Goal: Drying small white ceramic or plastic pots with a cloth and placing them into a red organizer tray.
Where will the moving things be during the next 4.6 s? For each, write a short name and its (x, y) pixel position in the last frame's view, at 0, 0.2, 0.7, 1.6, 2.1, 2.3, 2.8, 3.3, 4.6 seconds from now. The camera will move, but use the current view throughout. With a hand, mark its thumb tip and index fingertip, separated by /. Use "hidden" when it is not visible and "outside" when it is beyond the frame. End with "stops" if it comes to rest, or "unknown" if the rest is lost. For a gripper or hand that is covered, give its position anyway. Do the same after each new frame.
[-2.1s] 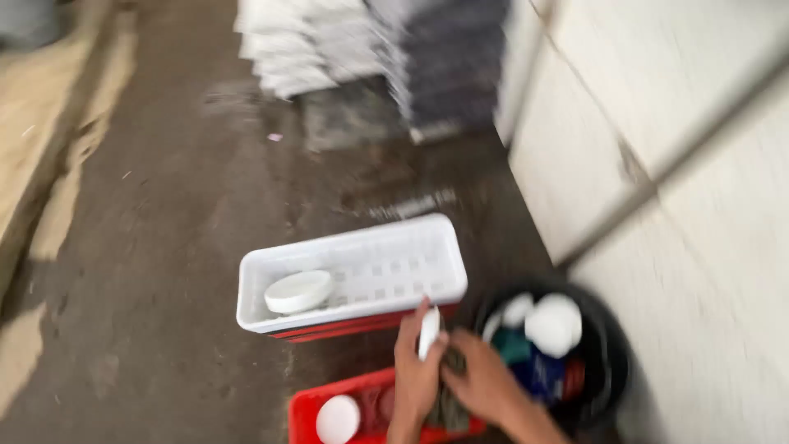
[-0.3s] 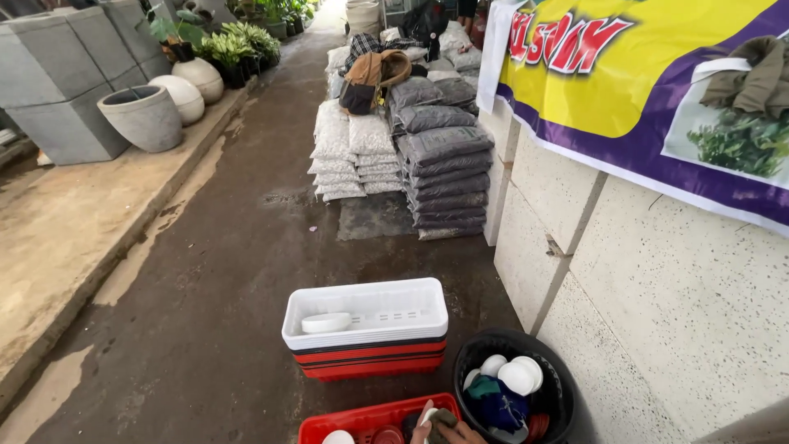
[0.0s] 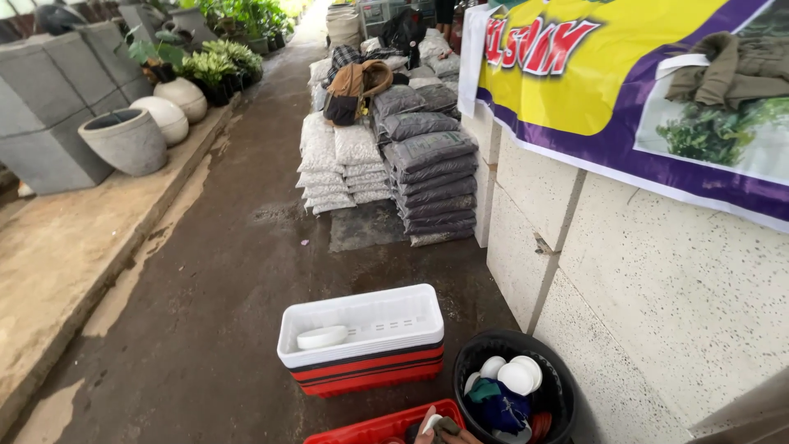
olive green cloth: hidden hidden hidden outside outside outside (485, 423) (452, 430) outside
small white saucer: hidden hidden hidden (437, 413) (436, 419) (438, 425) (411, 429) (422, 421) outside

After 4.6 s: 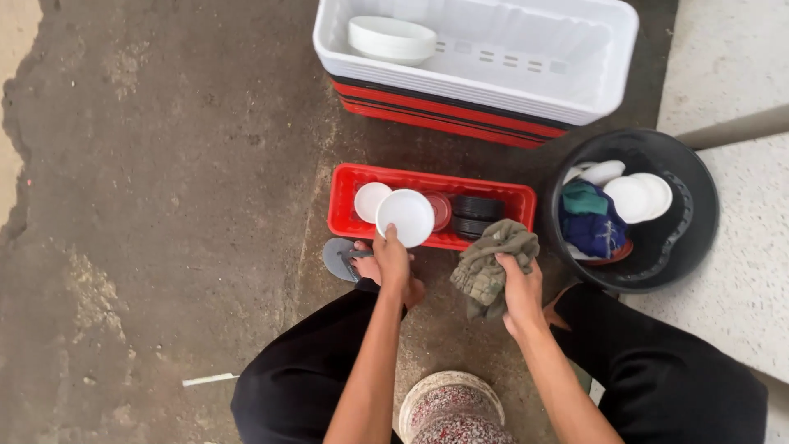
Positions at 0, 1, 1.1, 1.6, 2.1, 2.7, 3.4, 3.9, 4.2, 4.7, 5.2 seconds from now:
olive green cloth: (492, 264) (607, 241) (611, 252) (627, 247) (619, 256) (613, 242) (603, 219) (604, 278) (562, 285) (620, 281) (555, 292)
small white saucer: (404, 217) (369, 201) stops
small white saucer: (629, 199) (629, 199) (629, 199) (596, 199) (588, 207) (603, 195) (588, 223) (565, 266) (553, 236) (595, 254) (573, 243)
left hand: (390, 224)/(388, 220) (558, 202)/(570, 189) (590, 202)/(596, 194) (585, 227)/(588, 234) (579, 231)/(583, 235) (583, 225)/(601, 219) (534, 230)/(536, 211) (564, 250)/(570, 245) (558, 239)/(602, 266) (607, 259)/(629, 271) (565, 250)/(589, 253)
right hand: (496, 248)/(508, 239) (598, 248)/(614, 222) (605, 272)/(622, 245) (626, 279)/(637, 239) (628, 282)/(623, 247) (623, 263)/(617, 228) (587, 249)/(591, 205) (617, 253)/(601, 241) (553, 291)/(573, 271) (583, 303)/(627, 264) (545, 312)/(544, 277)

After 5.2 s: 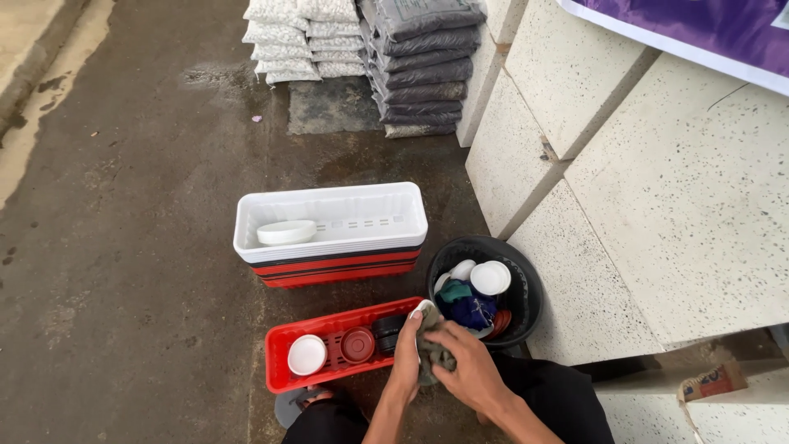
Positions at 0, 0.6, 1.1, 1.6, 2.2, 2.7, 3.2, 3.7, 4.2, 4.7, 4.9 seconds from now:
olive green cloth: (433, 345) (439, 314) (440, 328) (444, 331) (450, 334) (431, 327) (440, 315) (446, 312) (447, 357) (417, 343) (430, 360)
small white saucer: (424, 307) (423, 318) hidden hidden (408, 430) (408, 430) (387, 332) (439, 277) (476, 355) (416, 401) (433, 405)
left hand: (419, 313)/(441, 312) (435, 320)/(430, 303) (414, 314)/(439, 311) (456, 327)/(466, 306) (401, 312)/(405, 304) (388, 434)/(367, 431) (391, 402)/(379, 405) (372, 365)/(357, 351) (434, 337)/(410, 313) (403, 332)/(401, 318) (417, 336)/(420, 314)
right hand: (433, 363)/(421, 338) (437, 344)/(441, 341) (436, 354)/(434, 309) (427, 380)/(419, 362) (448, 325)/(449, 307) (436, 326)/(431, 309) (443, 319)/(443, 300) (451, 316)/(451, 291) (436, 361)/(432, 333) (404, 368)/(403, 348) (413, 373)/(426, 377)

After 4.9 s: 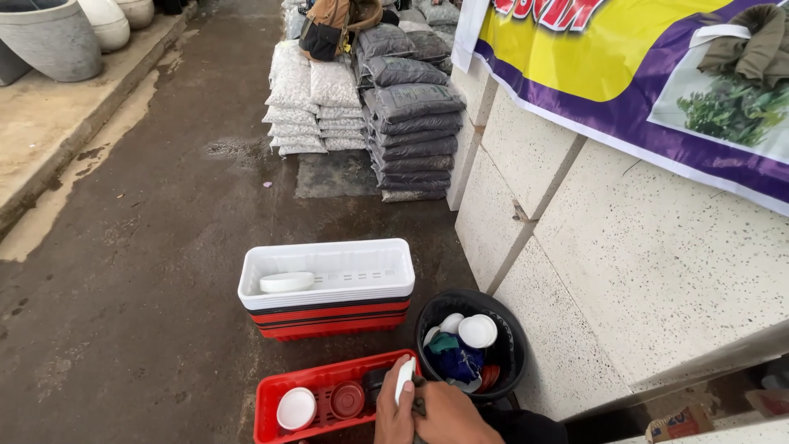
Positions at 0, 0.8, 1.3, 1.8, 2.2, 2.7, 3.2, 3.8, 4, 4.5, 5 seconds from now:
olive green cloth: (419, 397) (420, 409) (395, 417) (393, 374) (394, 380) (400, 428) (400, 372) (399, 375) (402, 364) (437, 339) (417, 378)
small white saucer: (404, 377) (387, 363) (381, 351) (361, 353) (371, 357) (368, 364) (353, 353) (360, 355) (365, 351) (377, 353) (377, 349)
left hand: (408, 374)/(411, 356) (409, 357)/(415, 350) (356, 354)/(400, 359) (376, 352)/(393, 350) (372, 348)/(402, 353) (380, 355)/(387, 337) (381, 346)/(387, 340) (386, 345)/(399, 353) (384, 347)/(384, 336) (390, 350)/(392, 351) (388, 363)/(397, 348)
right hand: (403, 410)/(416, 415) (421, 423)/(405, 397) (400, 413)/(390, 406) (392, 387)/(388, 353) (394, 399)/(388, 362) (394, 405)/(414, 403) (403, 376)/(398, 362) (402, 370)/(395, 359) (397, 379)/(411, 390) (441, 347)/(444, 308) (420, 360)/(414, 352)

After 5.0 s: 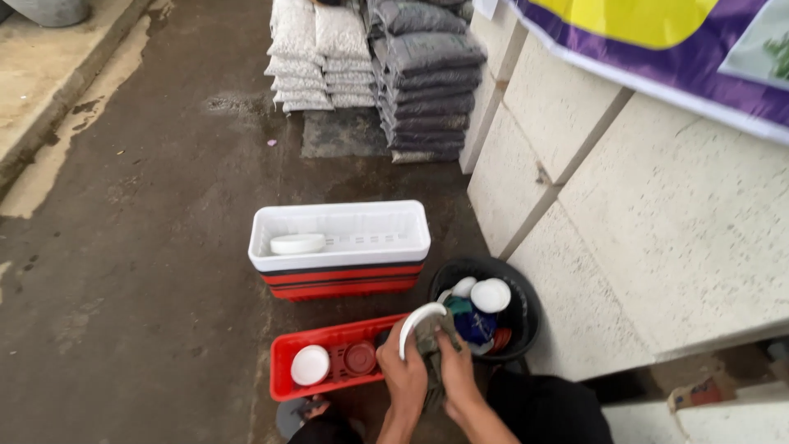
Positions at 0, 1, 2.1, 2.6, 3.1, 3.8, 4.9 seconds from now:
olive green cloth: (434, 345) (457, 338) (470, 338) (474, 344) (453, 355) (448, 360) (441, 365)
small white saucer: (419, 326) (429, 337) (441, 342) (444, 341) (419, 353) (413, 364) hidden
left hand: (407, 331)/(415, 316) (425, 338)/(438, 319) (445, 331)/(454, 328) (446, 341)/(461, 329) (434, 347)/(416, 316) (436, 359)/(431, 337) (424, 353)/(439, 339)
right hand: (438, 328)/(431, 320) (447, 336)/(453, 318) (461, 338)/(464, 322) (469, 344)/(472, 334) (445, 352)/(451, 342) (437, 362)/(442, 338) (444, 380)/(444, 342)

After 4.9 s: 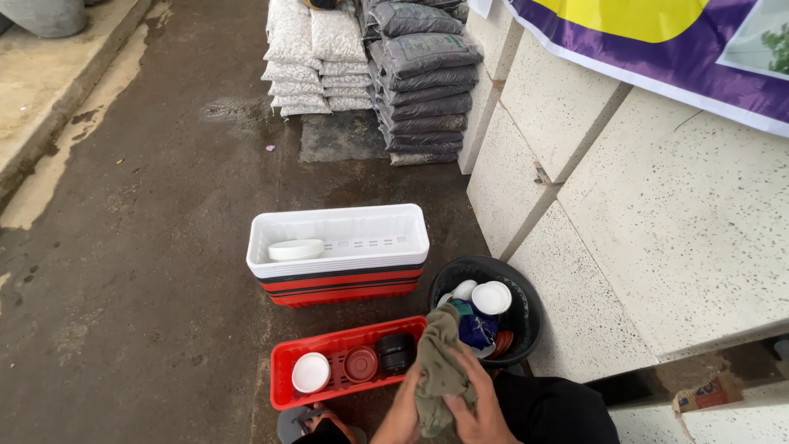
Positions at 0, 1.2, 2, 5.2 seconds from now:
olive green cloth: (440, 366) (418, 341) (447, 353) (395, 356)
small white saucer: hidden (403, 367) (358, 357) (299, 369)
small white saucer: (491, 297) (491, 297) (491, 297) (372, 344)
left hand: (423, 354)/(438, 340) (396, 359)/(419, 351) (359, 345)/(348, 341) (366, 348)/(388, 343)
right hand: (443, 381)/(443, 343) (424, 345)/(421, 323) (457, 333)/(444, 328) (394, 365)/(394, 339)

